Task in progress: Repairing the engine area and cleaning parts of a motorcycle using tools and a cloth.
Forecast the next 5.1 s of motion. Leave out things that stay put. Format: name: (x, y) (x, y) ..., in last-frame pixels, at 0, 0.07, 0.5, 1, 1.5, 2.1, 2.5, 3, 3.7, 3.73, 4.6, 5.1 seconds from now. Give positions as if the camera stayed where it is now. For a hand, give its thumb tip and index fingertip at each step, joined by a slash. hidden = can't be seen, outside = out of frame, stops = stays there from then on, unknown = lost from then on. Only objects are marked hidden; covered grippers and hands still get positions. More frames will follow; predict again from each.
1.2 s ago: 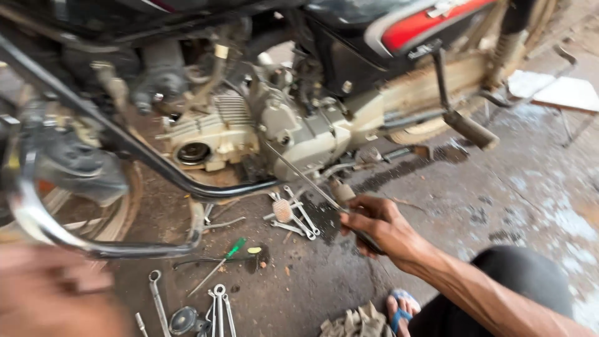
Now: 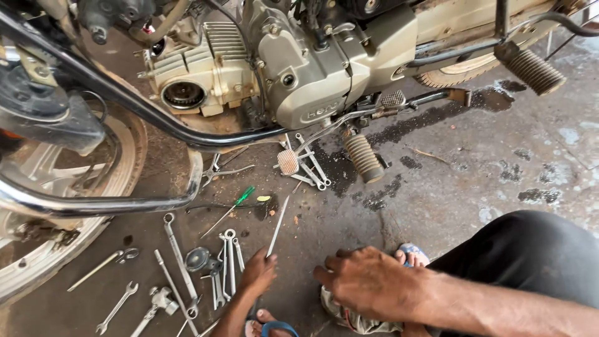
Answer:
long screwdriver with dark handle: (273, 242) (265, 252) (239, 284) (279, 274) (436, 211) (394, 160) (393, 159) (392, 159) (391, 164) (391, 165) (390, 162) (392, 166)
left hand: (276, 256)/(271, 261) (265, 263)/(260, 265) (224, 288)/(226, 287) (275, 294)/(278, 283) (455, 235)/(459, 234) (400, 166)/(402, 172) (402, 164)/(403, 174) (400, 167)/(402, 173) (392, 160)/(401, 162) (394, 160)/(404, 162) (389, 162)/(410, 170) (388, 159)/(401, 167)
right hand: (348, 289)/(332, 277) (347, 293)/(330, 278) (340, 308)/(324, 279) (346, 288)/(344, 276) (460, 263)/(460, 232) (409, 179)/(409, 180) (407, 179)/(406, 179) (406, 184)/(406, 179) (412, 178)/(397, 183) (411, 174)/(399, 180) (400, 165)/(402, 190) (405, 164)/(402, 178)

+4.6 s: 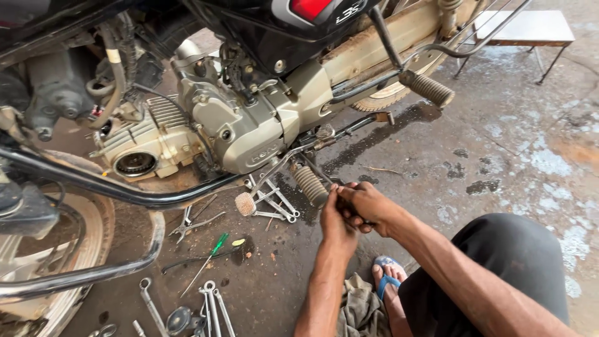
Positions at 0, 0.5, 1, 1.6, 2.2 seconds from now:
long screwdriver with dark handle: (331, 186) (335, 189) (340, 190) (256, 274) (255, 269)
left hand: (331, 186)/(351, 189) (332, 184)/(344, 188) (337, 185)/(350, 192) (254, 286)/(250, 300) (266, 281)/(257, 275)
right hand: (340, 187)/(347, 209) (343, 186)/(344, 199) (346, 191)/(346, 204) (310, 223)/(320, 209) (309, 259)/(318, 247)

